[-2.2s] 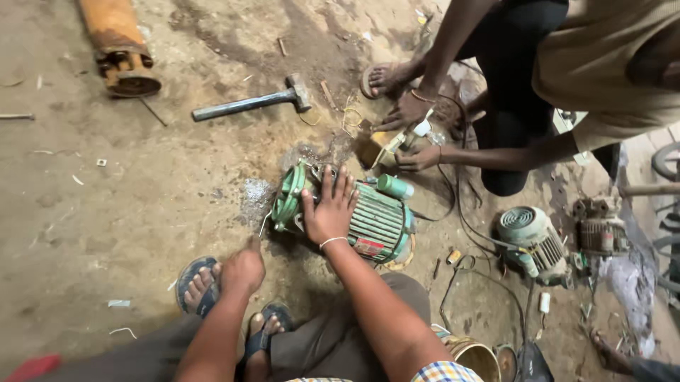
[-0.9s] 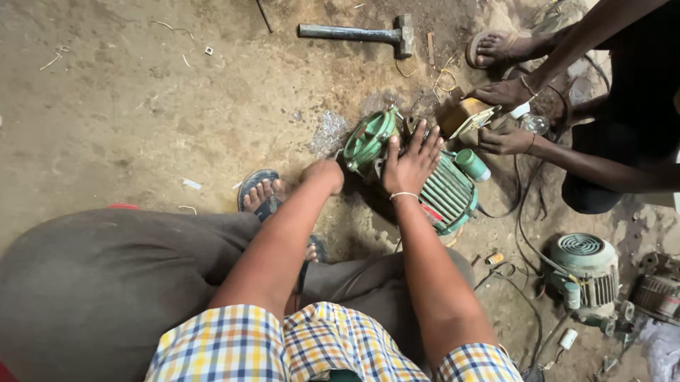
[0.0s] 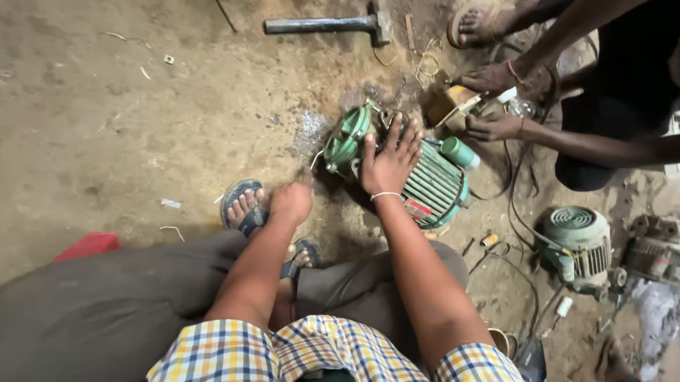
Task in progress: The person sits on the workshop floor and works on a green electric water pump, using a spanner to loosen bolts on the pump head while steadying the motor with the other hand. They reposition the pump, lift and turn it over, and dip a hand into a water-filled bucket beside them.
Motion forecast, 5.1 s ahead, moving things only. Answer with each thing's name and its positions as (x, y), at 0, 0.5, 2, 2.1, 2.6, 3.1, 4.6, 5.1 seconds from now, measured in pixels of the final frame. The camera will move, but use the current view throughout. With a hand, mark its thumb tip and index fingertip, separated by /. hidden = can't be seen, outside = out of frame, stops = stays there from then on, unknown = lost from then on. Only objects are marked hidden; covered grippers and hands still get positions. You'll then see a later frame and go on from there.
steel ring spanner: (309, 172) (291, 164) (303, 181) (301, 181) (297, 182) (296, 179) (308, 175) (307, 176)
left hand: (306, 191)/(304, 168) (290, 187)/(285, 163) (285, 198)/(293, 170) (283, 199)/(290, 172) (288, 198)/(283, 188) (288, 191)/(283, 184) (297, 183)/(292, 185) (292, 184)/(289, 181)
right hand: (368, 136)/(401, 114) (367, 135)/(407, 115) (351, 123)/(392, 103) (351, 124)/(392, 104) (353, 130)/(392, 109) (365, 124)/(400, 108) (355, 123)/(393, 106) (346, 123)/(381, 96)

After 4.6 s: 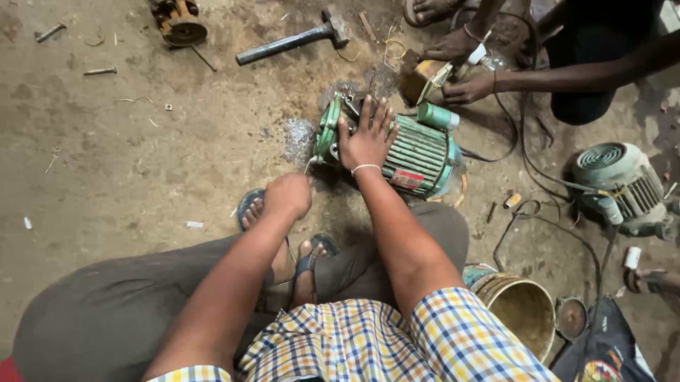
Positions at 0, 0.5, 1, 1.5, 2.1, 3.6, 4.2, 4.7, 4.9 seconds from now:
steel ring spanner: (305, 173) (305, 175) (298, 171) (296, 201) stops
steel-handled sledge hammer: (294, 41) (294, 41) (294, 41) (294, 41) (307, 64) (67, 96) (157, 126) (214, 147) (198, 151)
left hand: (303, 187)/(300, 190) (300, 189)/(298, 188) (299, 182)/(295, 181) (292, 171)/(277, 157) (312, 88)/(301, 77) (120, 96)/(94, 105) (219, 144)/(193, 140) (236, 154)/(223, 154) (209, 163)/(193, 162)
right hand: (341, 120)/(372, 95) (332, 122)/(357, 88) (332, 124)/(357, 89) (346, 137)/(370, 106) (346, 151)/(369, 117) (341, 127)/(374, 99) (344, 127)/(375, 100) (358, 126)/(391, 104) (360, 126)/(395, 106)

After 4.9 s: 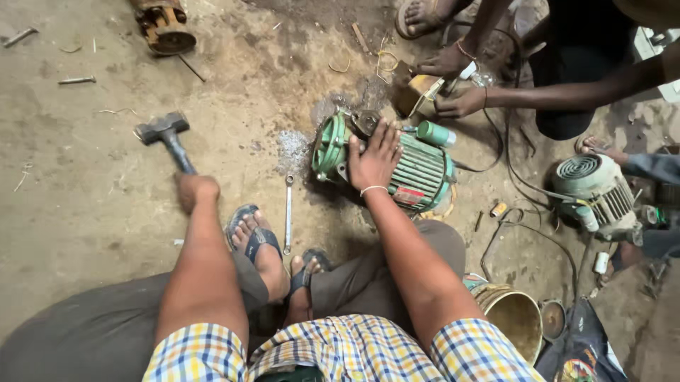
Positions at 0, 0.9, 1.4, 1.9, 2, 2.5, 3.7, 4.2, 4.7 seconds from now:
steel ring spanner: (288, 214) (284, 198) (286, 136) (309, 145) (314, 138) hidden (302, 115) (310, 172) (312, 168)
steel-handled sledge hammer: (185, 164) (176, 178) stops
left hand: (195, 174)/(177, 173) (284, 197)/(276, 187) (312, 145)/(312, 137) (318, 138)/(315, 145) (318, 137)/(317, 143) (316, 146)/(312, 135) (303, 143)/(299, 140) (317, 184)/(318, 183) (320, 192)/(319, 184)
right hand: (352, 138)/(388, 118) (344, 141)/(378, 116) (338, 142)/(371, 114) (335, 144)/(368, 117) (334, 145)/(367, 117) (328, 145)/(363, 118) (343, 140)/(376, 114) (361, 131)/(392, 105) (355, 134)/(388, 107)

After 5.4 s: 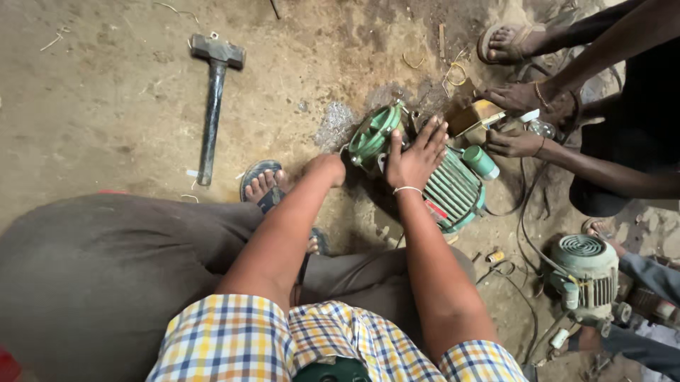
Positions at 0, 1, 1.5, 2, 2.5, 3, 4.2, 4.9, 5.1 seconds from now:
steel ring spanner: (341, 153) (333, 161) (319, 157) (352, 141) (342, 144) (339, 138) (330, 151) (318, 169) (320, 166)
left hand: (335, 175)/(336, 167) (326, 174)/(327, 167) (315, 168)/(312, 163) (341, 162)/(349, 139) (338, 161)/(343, 133) (328, 159)/(335, 135) (332, 165)/(328, 143) (309, 187)/(309, 174) (307, 185)/(311, 164)
right hand: (395, 131)/(438, 118) (392, 135)/(436, 122) (394, 133)/(430, 121) (387, 127)/(424, 116) (382, 123)/(422, 111) (373, 123)/(413, 111) (377, 135)/(416, 122) (379, 124)/(419, 111) (379, 123)/(419, 110)

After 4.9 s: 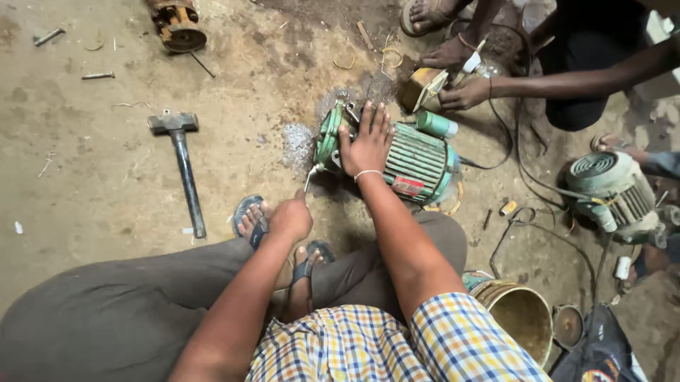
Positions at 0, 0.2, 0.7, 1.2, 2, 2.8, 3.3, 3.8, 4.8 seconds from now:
steel ring spanner: (306, 188) (306, 185) (305, 185) (306, 185) (305, 187) (300, 180) (322, 148) (336, 138) (336, 133)
left hand: (302, 207)/(300, 195) (300, 205)/(298, 187) (300, 209)/(300, 190) (302, 201)/(302, 193) (298, 206)/(297, 194) (298, 200)/(293, 188) (325, 165)/(323, 150) (337, 156)/(339, 149) (340, 151)/(341, 151)
right hand: (341, 127)/(372, 101) (340, 127)/(371, 101) (340, 127)/(371, 101) (340, 126)/(372, 101) (342, 127)/(371, 102) (348, 127)/(379, 102) (371, 138)/(398, 112) stops

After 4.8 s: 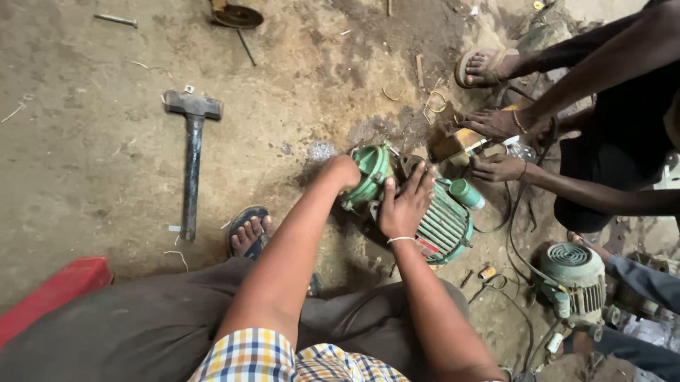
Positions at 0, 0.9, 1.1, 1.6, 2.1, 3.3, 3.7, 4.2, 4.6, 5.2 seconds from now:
steel ring spanner: (352, 153) (351, 162) (348, 163) (343, 166) (336, 171) (331, 173) (309, 159) (254, 11) (70, 12) (157, 41)
left hand: (351, 173)/(350, 172) (350, 180)/(351, 169) (344, 180)/(347, 163) (340, 174)/(347, 168) (328, 180)/(331, 163) (323, 178)/(321, 165) (312, 173)/(304, 161) (242, 63)/(224, 48) (86, 58)/(97, 46) (165, 93)/(165, 70)
right hand: (390, 180)/(425, 162) (392, 183)/(426, 166) (388, 181)/(423, 164) (382, 177)/(418, 160) (381, 178)/(418, 161) (388, 182)/(428, 177) (379, 177)/(423, 175) (373, 161)/(413, 164) (359, 154)/(409, 146) (451, 174)/(448, 166)

